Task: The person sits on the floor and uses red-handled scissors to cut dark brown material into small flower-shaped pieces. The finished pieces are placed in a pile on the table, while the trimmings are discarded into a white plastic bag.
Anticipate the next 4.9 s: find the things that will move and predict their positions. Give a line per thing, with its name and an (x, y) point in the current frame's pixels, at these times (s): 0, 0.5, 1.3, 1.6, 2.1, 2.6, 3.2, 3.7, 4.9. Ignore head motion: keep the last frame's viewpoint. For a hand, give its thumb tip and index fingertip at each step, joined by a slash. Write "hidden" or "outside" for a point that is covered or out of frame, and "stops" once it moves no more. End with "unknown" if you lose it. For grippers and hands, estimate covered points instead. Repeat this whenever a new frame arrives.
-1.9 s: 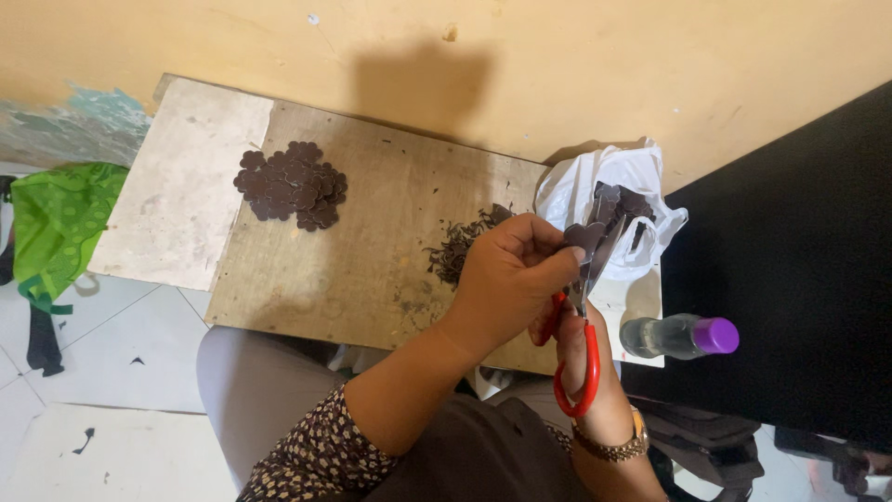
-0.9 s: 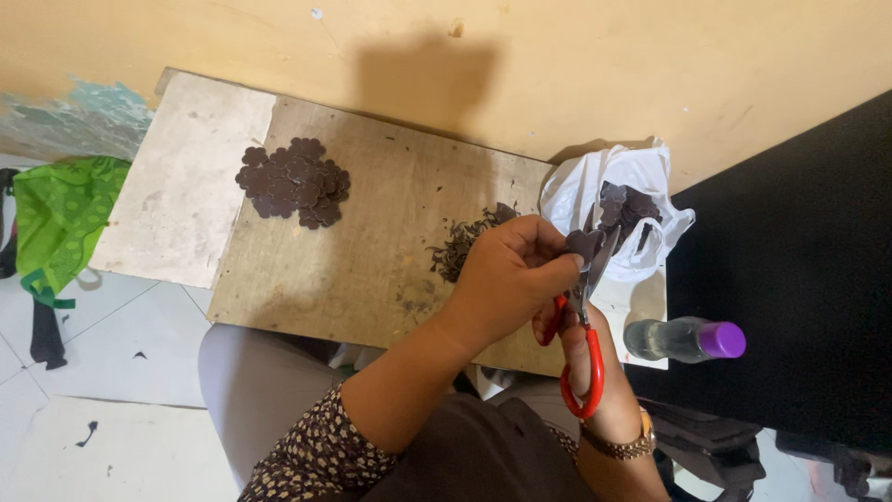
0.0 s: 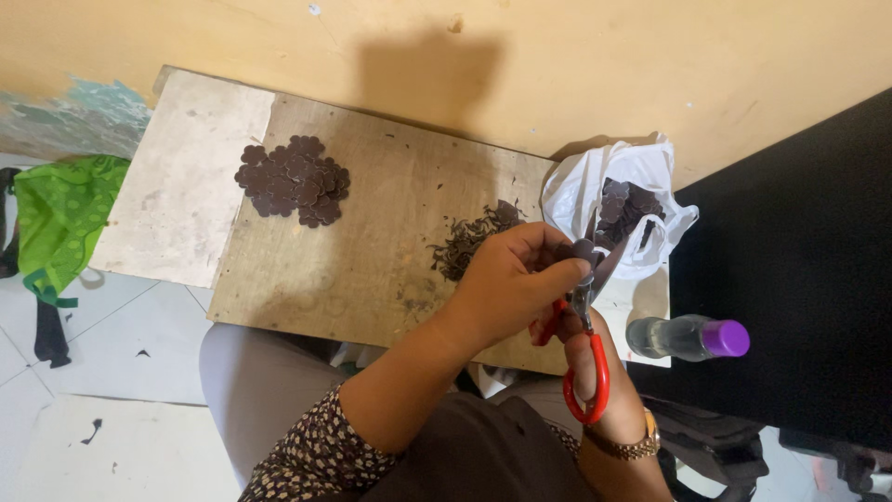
dark brown flower-shaped piece: (581, 255) (578, 259) (579, 261) (582, 265) (580, 269) (581, 267) (568, 267) (553, 263) (541, 269)
left hand: (583, 267)/(579, 262) (575, 270)/(574, 267) (577, 274)/(574, 273) (579, 274)/(576, 268) (579, 270)/(574, 265) (579, 266)/(572, 260) (564, 267)/(562, 261) (557, 267)/(556, 259) (551, 285)/(547, 281)
right hand: (587, 343)/(538, 323) (588, 346)/(533, 313) (579, 319)/(535, 320) (586, 335)/(539, 324) (576, 327)/(530, 302) (581, 318)/(538, 314) (573, 322)/(547, 331) (569, 322)/(552, 339) (558, 347)/(554, 347)

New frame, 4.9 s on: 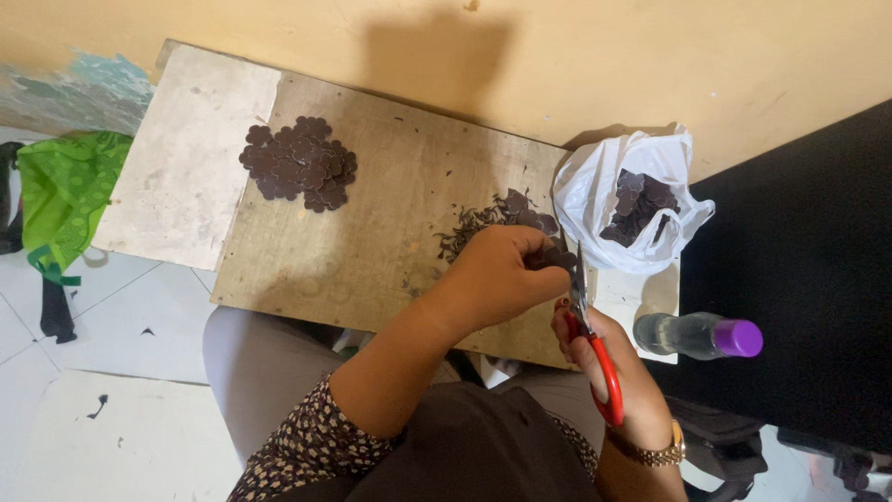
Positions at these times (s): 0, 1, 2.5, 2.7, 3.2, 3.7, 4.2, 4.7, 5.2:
red-handled scissors: (581, 305) (565, 309) (580, 322) (583, 319) (587, 319) (589, 319) (587, 297) (705, 241) (699, 275)
dark brown flower-shaped piece: (553, 261) (378, 202) hidden hidden hidden hidden hidden hidden hidden
dark brown squarish piece: hidden hidden hidden hidden hidden hidden (495, 236) (591, 239) (588, 277)
left hand: (563, 277)/(559, 273) (404, 192)/(393, 179) (476, 236)/(477, 227) (482, 232)/(484, 214) (491, 249)/(492, 239) (475, 244)/(485, 233) (492, 232)/(488, 212) (572, 245)/(576, 202) (565, 277)/(578, 275)
right hand: (567, 341)/(563, 341) (545, 312)/(542, 323) (553, 307)/(544, 320) (555, 300)/(548, 312) (559, 294)/(551, 304) (558, 297)/(551, 310) (560, 282)/(541, 291) (624, 230)/(629, 236) (615, 283)/(625, 278)

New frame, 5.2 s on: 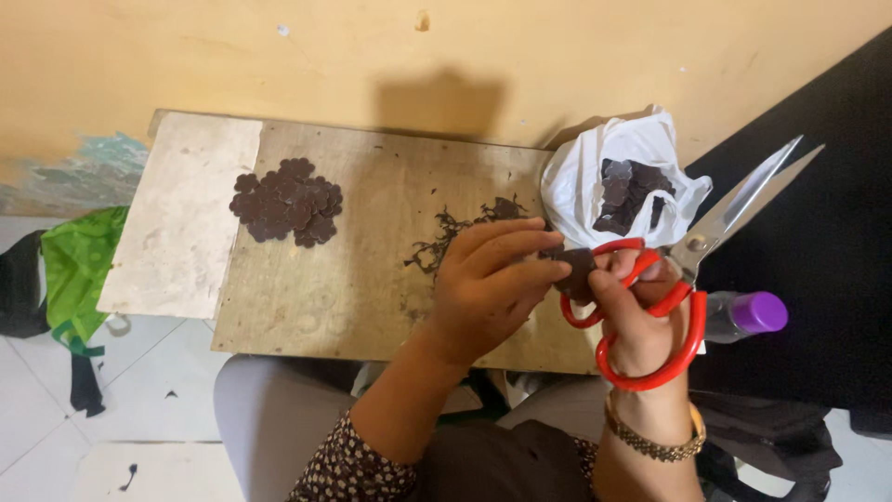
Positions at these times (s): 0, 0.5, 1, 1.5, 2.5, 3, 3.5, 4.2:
red-handled scissors: (689, 251) (666, 263) (562, 280) (567, 287) (575, 288) (573, 291) (574, 294) (573, 299)
dark brown squarish piece: (571, 271) (559, 248) (535, 229) (554, 238) (561, 238) (557, 237) (555, 239) (553, 244)
left hand: (547, 274)/(556, 269) (544, 258)/(545, 245) (527, 237)/(520, 233) (551, 246)/(545, 251) (559, 251)/(548, 259) (556, 246)/(546, 246) (554, 252)/(547, 245) (556, 260)/(539, 223)
right hand: (603, 273)/(613, 267) (589, 284)/(595, 287) (533, 324)/(521, 301) (558, 330)/(525, 294) (579, 323)/(539, 303) (573, 327)/(550, 321) stops

